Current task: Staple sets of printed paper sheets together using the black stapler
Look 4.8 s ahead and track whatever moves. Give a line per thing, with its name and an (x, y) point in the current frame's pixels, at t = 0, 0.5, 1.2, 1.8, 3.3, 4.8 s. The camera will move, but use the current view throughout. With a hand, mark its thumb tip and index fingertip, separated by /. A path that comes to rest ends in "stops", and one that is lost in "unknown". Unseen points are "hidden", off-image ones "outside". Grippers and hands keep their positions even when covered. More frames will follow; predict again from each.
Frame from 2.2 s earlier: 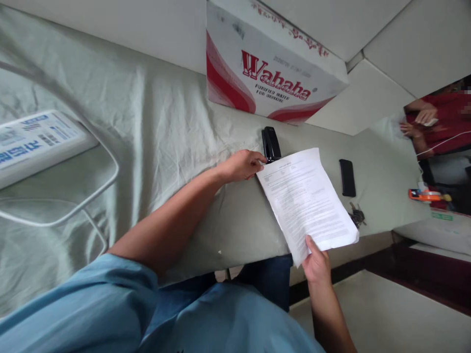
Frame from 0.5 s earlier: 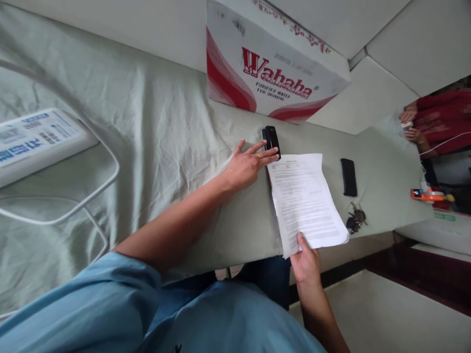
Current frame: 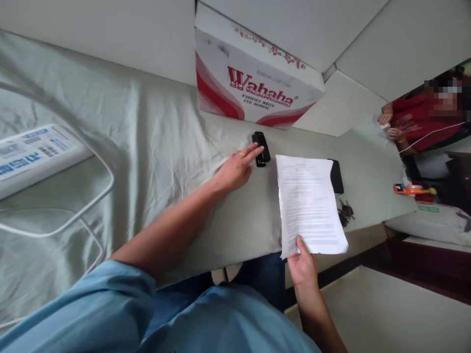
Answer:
stack of printed paper sheets: (308, 205) (293, 198) (265, 199) (271, 192) (266, 196) (266, 199)
left hand: (247, 167)/(263, 148) (257, 171)/(266, 177) (254, 187)/(255, 180) (237, 165)/(254, 172) (241, 168)/(249, 166) (249, 177)/(251, 174)
right hand: (299, 234)/(305, 225) (283, 232)/(286, 220) (301, 197)/(299, 188) (301, 187)/(300, 188) stops

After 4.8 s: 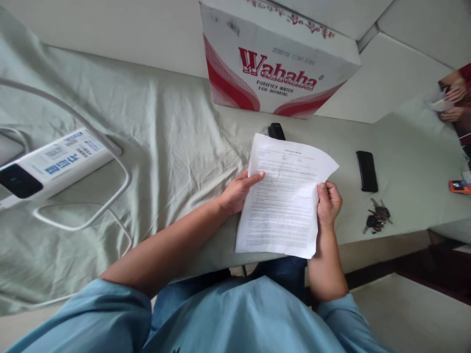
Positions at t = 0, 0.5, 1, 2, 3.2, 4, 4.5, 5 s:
stack of printed paper sheets: (283, 198) (283, 195) (280, 207) (272, 225) (285, 220) (291, 218) (289, 212) (290, 216)
black stapler: (277, 132) (277, 132) (277, 132) (277, 132) (279, 137) (278, 139) (277, 140) (275, 145)
left hand: (265, 174)/(268, 170) (261, 171)/(269, 173) (271, 190)/(276, 187) (266, 179)/(270, 183) (275, 175)/(278, 177) (278, 174)/(281, 172) (278, 171)/(278, 174) (282, 180)/(284, 173)
right hand: (320, 184)/(318, 186) (326, 186)/(330, 176) (307, 192)/(308, 182) (332, 160)/(326, 157) (275, 136)/(277, 130) (276, 136)/(277, 132) (268, 120)/(276, 109) (273, 132)/(264, 125)

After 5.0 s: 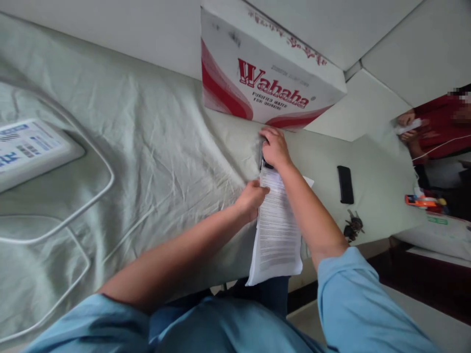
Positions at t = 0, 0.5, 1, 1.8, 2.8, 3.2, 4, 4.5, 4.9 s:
stack of printed paper sheets: (278, 228) (266, 220) (277, 210) (286, 209) (284, 208) (288, 201) (280, 208) stops
black stapler: (266, 155) (280, 142) stops
left hand: (272, 191)/(275, 184) (265, 191)/(265, 191) (265, 184)/(264, 185) (256, 174)/(267, 173) (263, 183)/(269, 181) (259, 179)/(265, 179) (260, 178)/(269, 180) (265, 184)/(269, 183) (264, 182)/(267, 184)
right hand: (265, 141)/(256, 134) (321, 115)/(309, 119) (307, 194)/(309, 189) (316, 189)/(314, 184) (312, 188)/(309, 183) (332, 188)/(328, 194) (311, 189)/(310, 189) (310, 189)/(309, 183) (309, 189)/(308, 183)

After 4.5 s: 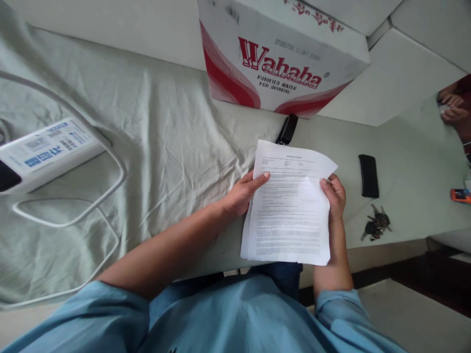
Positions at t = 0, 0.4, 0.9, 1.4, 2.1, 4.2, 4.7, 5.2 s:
stack of printed paper sheets: (290, 203) (288, 203) (283, 200) (285, 202) (278, 214) (281, 209) (282, 208) (278, 212)
black stapler: (287, 129) (287, 129) (287, 129) (287, 129) (287, 129) (285, 134) (285, 137) (279, 137)
left hand: (271, 173)/(276, 173) (270, 171)/(274, 175) (264, 168)/(271, 175) (269, 172)/(275, 179) (272, 172)/(277, 184) (276, 181)/(275, 185) (274, 182)/(274, 187) (277, 183)/(279, 185)
right hand: (322, 180)/(322, 174) (321, 180)/(321, 174) (317, 182)/(318, 191) (329, 181)/(326, 173) (285, 161)/(274, 149) (282, 126)/(285, 115) stops

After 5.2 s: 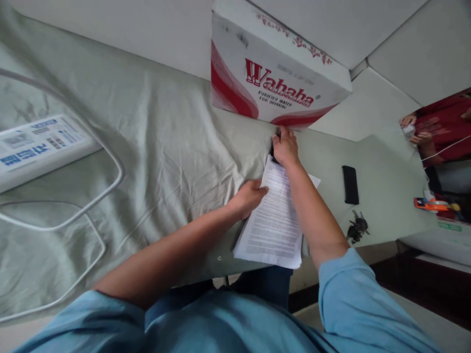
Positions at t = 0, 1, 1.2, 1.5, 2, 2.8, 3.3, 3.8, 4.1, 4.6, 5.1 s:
stack of printed paper sheets: (273, 217) (286, 190) (282, 191) (291, 183) (290, 197) (288, 196) (294, 190) (290, 196) (284, 195) stops
black stapler: (275, 146) (289, 138) stops
left hand: (272, 189)/(275, 191) (269, 179)/(271, 170) (264, 168)/(272, 179) (262, 168)/(271, 176) (262, 168)/(271, 178) (266, 190)/(273, 182) (267, 178)/(269, 177) (265, 174)/(271, 177) (266, 172)/(273, 182) (274, 179)/(277, 181) (275, 180)/(277, 184)
right hand: (275, 134)/(278, 126) (306, 184)/(314, 175) (312, 185)/(312, 180) (326, 182)/(325, 178) (316, 185)/(316, 177) (317, 187)/(316, 182) (332, 183)/(330, 180) (323, 183)/(321, 178) (315, 184)/(313, 180) (316, 185)/(313, 181) (317, 188)/(314, 185)

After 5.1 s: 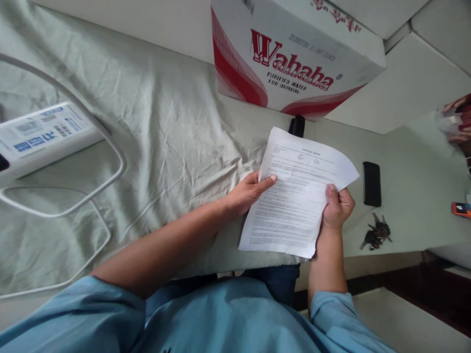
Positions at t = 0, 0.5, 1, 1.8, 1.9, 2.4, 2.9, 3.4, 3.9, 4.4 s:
stack of printed paper sheets: (291, 193) (290, 190) (289, 205) (282, 210) (283, 211) (282, 212) (285, 212) (287, 216) (288, 217) (286, 212)
left hand: (281, 176)/(284, 180) (276, 172)/(280, 177) (285, 192)/(285, 195) (280, 185)/(282, 185) (281, 186)/(282, 185) (279, 174)/(282, 183) (281, 177)/(283, 184) (284, 180)/(284, 188) (281, 184)/(285, 186) (279, 187)/(282, 188)
right hand: (330, 186)/(326, 182) (329, 183)/(335, 177) (329, 188)/(324, 181) (304, 156)/(294, 139) (291, 154)/(280, 145) (279, 152)/(278, 153) (278, 151)/(274, 157) (291, 158)/(289, 165) (300, 159)/(300, 167) (312, 118)/(310, 114)

